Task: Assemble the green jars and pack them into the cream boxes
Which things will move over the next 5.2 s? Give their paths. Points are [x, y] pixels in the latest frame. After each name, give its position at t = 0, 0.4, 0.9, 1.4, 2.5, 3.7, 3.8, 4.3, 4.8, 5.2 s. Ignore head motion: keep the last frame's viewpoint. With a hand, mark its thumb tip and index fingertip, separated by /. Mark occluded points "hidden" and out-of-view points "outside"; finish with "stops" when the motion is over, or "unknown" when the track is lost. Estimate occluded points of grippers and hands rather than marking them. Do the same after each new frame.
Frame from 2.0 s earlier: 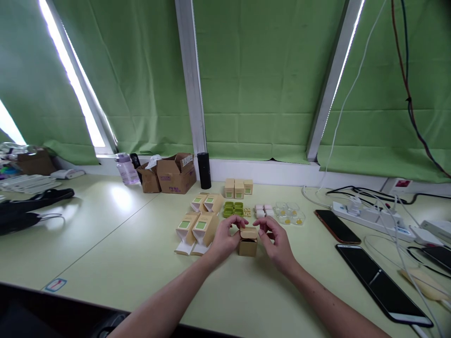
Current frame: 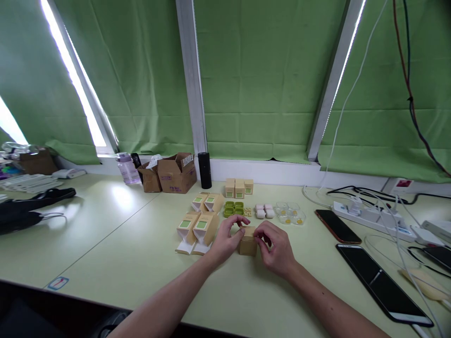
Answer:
small cream box with green label: [247, 241] [247, 241] [248, 241] [248, 240] [248, 236] [250, 233] [251, 233] [251, 217] [253, 193] [253, 196]
left hand: [244, 230]/[248, 226] [243, 230]/[247, 226] [243, 233]/[248, 225] [244, 236]/[249, 225] [237, 230]/[243, 218] [232, 227]/[239, 221] [232, 227]/[239, 221] [232, 227]/[239, 220] [233, 228]/[240, 222] [234, 230]/[242, 224]
right hand: [258, 239]/[256, 241] [260, 239]/[257, 242] [258, 237]/[258, 238] [256, 237]/[256, 229] [259, 241]/[256, 226] [261, 244]/[259, 222] [257, 241]/[257, 220] [257, 219]/[257, 210] [258, 195]/[258, 187] [257, 197]/[257, 192]

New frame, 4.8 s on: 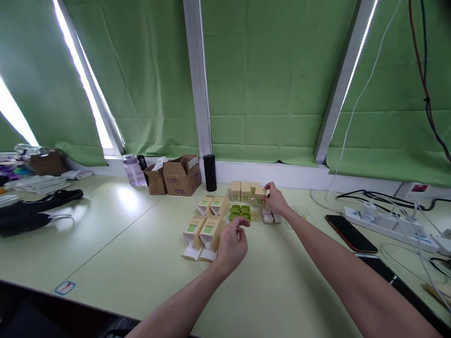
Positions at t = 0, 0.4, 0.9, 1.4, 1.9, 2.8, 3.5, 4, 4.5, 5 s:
green square jar shell: [245, 216] [245, 216] [245, 216] [245, 216] [245, 216] [245, 216] [247, 217] [257, 228] [262, 226] [261, 227]
left hand: [241, 233]/[248, 227] [241, 235]/[249, 229] [242, 237]/[251, 230] [245, 240]/[254, 235] [244, 240]/[254, 237] [239, 220]/[243, 223] [238, 225]/[243, 227] [243, 236]/[250, 242] [251, 235]/[256, 221] [253, 233]/[255, 222]
right hand: [265, 198]/[265, 190] [264, 201]/[264, 195] [264, 204]/[259, 201] [263, 206]/[256, 199] [264, 205]/[260, 204] [262, 245]/[257, 241] [263, 241]/[257, 238] [263, 237]/[261, 219] [264, 235]/[266, 217] [264, 237]/[266, 218]

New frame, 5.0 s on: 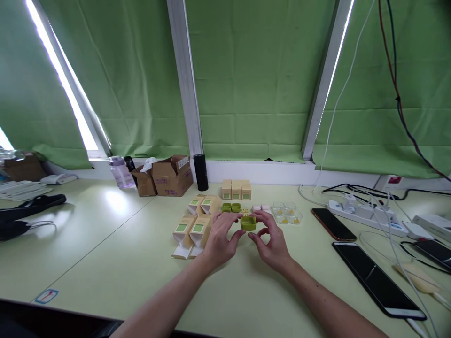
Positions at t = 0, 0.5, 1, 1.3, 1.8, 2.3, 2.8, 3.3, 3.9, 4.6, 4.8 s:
green square jar shell: [248, 223] [246, 224] [246, 226] [249, 222] [248, 228] [238, 216] [237, 215] [236, 214] [237, 215] [240, 220] [241, 220]
left hand: [241, 229]/[243, 219] [238, 223]/[238, 227] [236, 222]/[237, 233] [235, 226]/[239, 217] [238, 233]/[250, 221] [238, 225]/[237, 209] [237, 223]/[235, 208] [236, 223]/[235, 207] [237, 224]/[236, 207] [239, 228]/[239, 211] [240, 228]/[240, 211]
right hand: [252, 233]/[253, 214] [250, 234]/[249, 213] [248, 234]/[247, 217] [250, 232]/[251, 218] [249, 232]/[249, 222] [257, 226]/[252, 224] [255, 229]/[248, 224] [252, 228]/[248, 230] [254, 221]/[251, 221] [258, 216]/[257, 219] [253, 221]/[254, 218]

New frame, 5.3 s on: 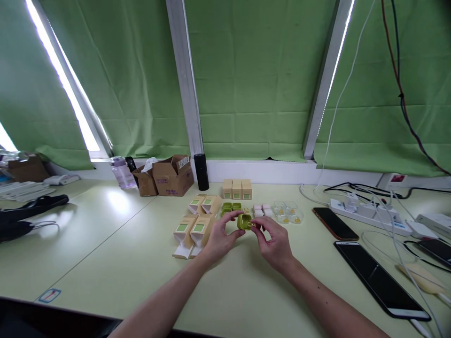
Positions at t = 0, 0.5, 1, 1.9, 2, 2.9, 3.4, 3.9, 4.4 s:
left hand: [243, 232]/[242, 213] [245, 235]/[246, 216] [247, 236]/[247, 219] [248, 237]/[248, 220] [248, 238]/[248, 220] [248, 238]/[248, 221] [246, 235]/[247, 218] [248, 234]/[246, 216] [241, 225]/[242, 226]
right hand: [255, 227]/[250, 224] [256, 226]/[251, 222] [254, 226]/[249, 225] [253, 227]/[250, 229] [253, 227]/[250, 229] [252, 227]/[250, 231] [255, 231]/[249, 225] [253, 233]/[246, 215] [254, 232]/[251, 216]

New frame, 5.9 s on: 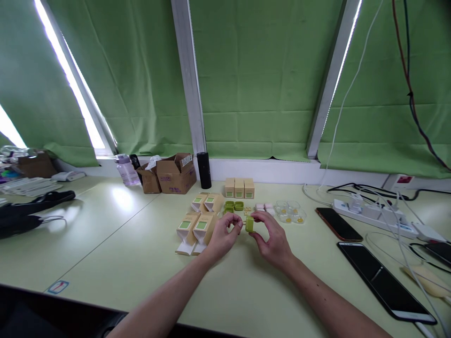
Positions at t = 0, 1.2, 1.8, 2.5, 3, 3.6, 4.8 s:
left hand: [243, 222]/[241, 227] [246, 231]/[248, 213] [247, 229]/[250, 215] [246, 229]/[249, 215] [247, 229]/[248, 215] [247, 228]/[247, 212] [239, 221]/[242, 216]
right hand: [254, 231]/[251, 217] [257, 229]/[253, 215] [255, 231]/[248, 222] [255, 231]/[248, 224] [255, 231]/[246, 225] [255, 230]/[249, 216] [255, 230]/[251, 214]

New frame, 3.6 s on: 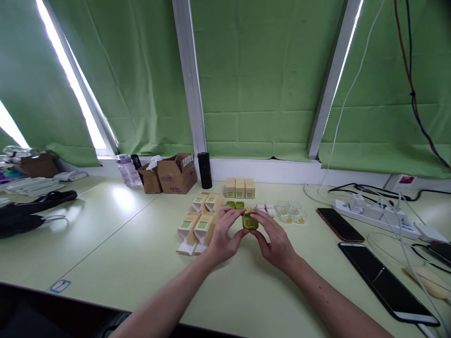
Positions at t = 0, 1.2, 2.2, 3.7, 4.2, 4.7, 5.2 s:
green square jar shell: [250, 221] [249, 222] [251, 227] [243, 216] [240, 214] stops
white inner jar cup: [272, 212] [272, 212] [272, 212] [270, 211] [260, 211] [258, 217] [257, 221]
left hand: [248, 228]/[248, 212] [239, 221]/[243, 216] [248, 234]/[254, 221] [241, 221]/[241, 208] [238, 218]/[238, 206] stops
right hand: [256, 230]/[250, 216] [255, 230]/[252, 214] [254, 227]/[253, 215] [277, 214]/[269, 212] [263, 211]/[260, 212] [262, 219]/[260, 213] [257, 224]/[256, 214]

